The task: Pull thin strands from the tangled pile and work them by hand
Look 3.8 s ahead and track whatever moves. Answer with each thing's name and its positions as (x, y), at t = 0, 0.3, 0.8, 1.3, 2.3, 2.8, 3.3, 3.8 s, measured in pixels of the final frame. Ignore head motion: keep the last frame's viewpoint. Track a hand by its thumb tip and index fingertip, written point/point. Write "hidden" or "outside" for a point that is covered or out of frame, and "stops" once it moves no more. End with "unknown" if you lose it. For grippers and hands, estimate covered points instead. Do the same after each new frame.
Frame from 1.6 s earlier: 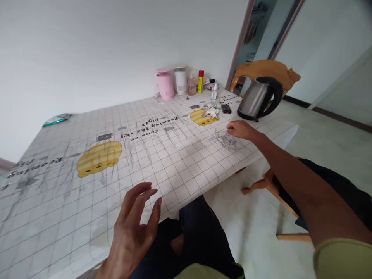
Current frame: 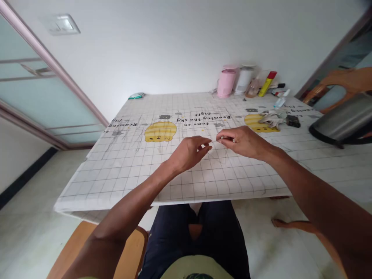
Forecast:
thin dark wire strand: (214, 141) (196, 134) (178, 135) (190, 136) (184, 139) (187, 143) (187, 138) (188, 139)
left hand: (210, 147)/(213, 145) (186, 141)/(189, 145) (180, 135)/(178, 138) (188, 135)/(186, 136) (182, 137)/(185, 144) (190, 146)/(186, 144) (183, 143)/(187, 138) (182, 145)/(189, 145)
right hand: (218, 142)/(217, 145) (204, 121)/(203, 122) (190, 123)/(182, 132) (198, 124)/(191, 131) (187, 138)/(187, 146) (188, 143)/(190, 147) (190, 140)/(193, 146) (189, 140)/(194, 147)

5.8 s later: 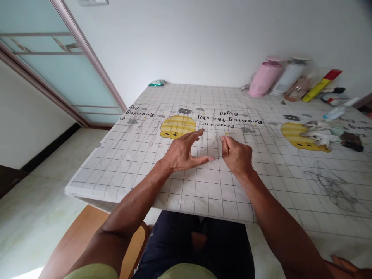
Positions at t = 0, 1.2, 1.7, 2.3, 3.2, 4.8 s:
thin dark wire strand: (215, 142) (212, 141) (208, 143) (214, 162) (236, 164) hidden
left hand: (212, 159)/(207, 132) (203, 129)/(205, 132) (211, 134)/(205, 141) (214, 153)/(206, 154) (231, 144)/(223, 149) (212, 174)/(216, 170)
right hand: (224, 138)/(224, 149) (220, 140)/(218, 139) (221, 144)/(216, 152) (222, 169)/(221, 177) (245, 181)/(242, 186) unknown

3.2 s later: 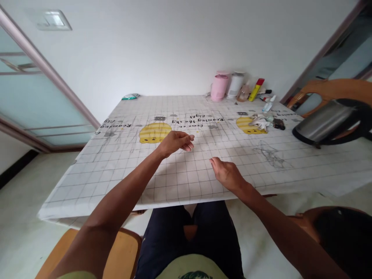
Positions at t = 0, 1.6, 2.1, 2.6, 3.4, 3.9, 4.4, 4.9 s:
left hand: (196, 136)/(193, 142) (184, 158)/(187, 156) (128, 182)/(135, 180) (73, 219)/(81, 213) (54, 233)/(64, 226) (123, 185)/(124, 181) (194, 157)/(194, 156) (209, 151)/(208, 152)

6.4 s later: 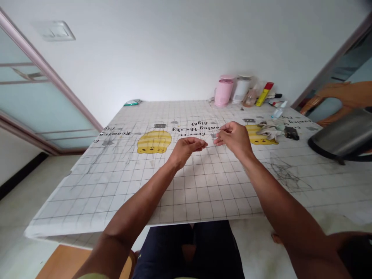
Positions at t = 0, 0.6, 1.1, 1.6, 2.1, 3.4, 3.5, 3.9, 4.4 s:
thin dark wire strand: (212, 139) (193, 134) (195, 141) (194, 147) (195, 148) (191, 147) (190, 148) (186, 149) (186, 144)
left hand: (206, 141)/(206, 145) (182, 132)/(184, 139) (187, 139)/(187, 146) (192, 143)/(192, 150) (196, 147)/(193, 155) (187, 138)/(187, 142) (185, 137)/(185, 142) (183, 140)/(182, 144) (177, 137)/(178, 141)
right hand: (215, 132)/(220, 131) (204, 134)/(205, 137) (201, 142)/(202, 140) (196, 147)/(203, 155) (196, 147)/(202, 155) (203, 141)/(207, 154) (201, 143)/(202, 155) (192, 153)/(191, 160) (204, 137)/(192, 156)

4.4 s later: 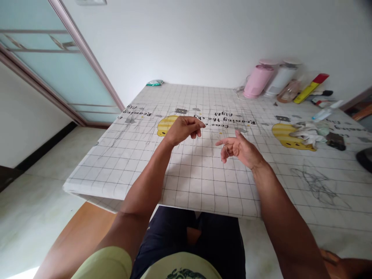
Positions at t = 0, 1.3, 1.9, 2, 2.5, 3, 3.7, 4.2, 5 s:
thin dark wire strand: (213, 133) (215, 131) (212, 139) (206, 144) hidden hidden hidden hidden hidden
left hand: (205, 125)/(205, 129) (205, 127)/(204, 131) (209, 130)/(206, 135) (185, 124)/(187, 128) (141, 206)/(146, 196) (123, 224)/(123, 213) (105, 227)/(109, 215) (115, 231)/(118, 218) (220, 159)/(218, 154)
right hand: (236, 129)/(216, 147) (233, 134)/(224, 139) (211, 146)/(217, 151) (208, 147)/(213, 151) (156, 154)/(166, 155) (124, 149)/(124, 146) (130, 135)/(131, 138) (126, 152)/(124, 152) (337, 180)/(332, 180)

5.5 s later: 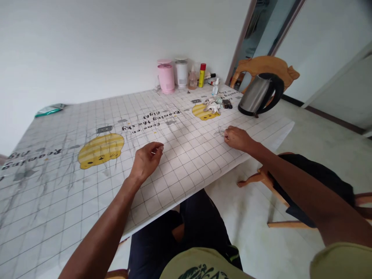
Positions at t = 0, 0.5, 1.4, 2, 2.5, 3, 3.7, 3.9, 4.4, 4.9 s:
thin dark wire strand: hidden (232, 124) (239, 119) (238, 113) (233, 119) (219, 128) (200, 128) (182, 133) (143, 145) (133, 147)
left hand: (163, 148)/(164, 148) (157, 151)/(159, 150) (158, 152)/(159, 150) (157, 151)/(158, 150) (190, 142)/(189, 136) (212, 133)/(213, 130) (190, 124)/(192, 127) (170, 132)/(175, 137) (120, 137)/(135, 142) (132, 145)/(133, 148)
right hand: (226, 138)/(226, 139) (238, 117)/(237, 120) (248, 112)/(247, 116) (245, 104)/(245, 106) (237, 113)/(238, 116) (222, 124)/(224, 127) (206, 130)/(208, 132) (189, 133)/(193, 136) (149, 146)/(156, 148) (138, 149)/(134, 148)

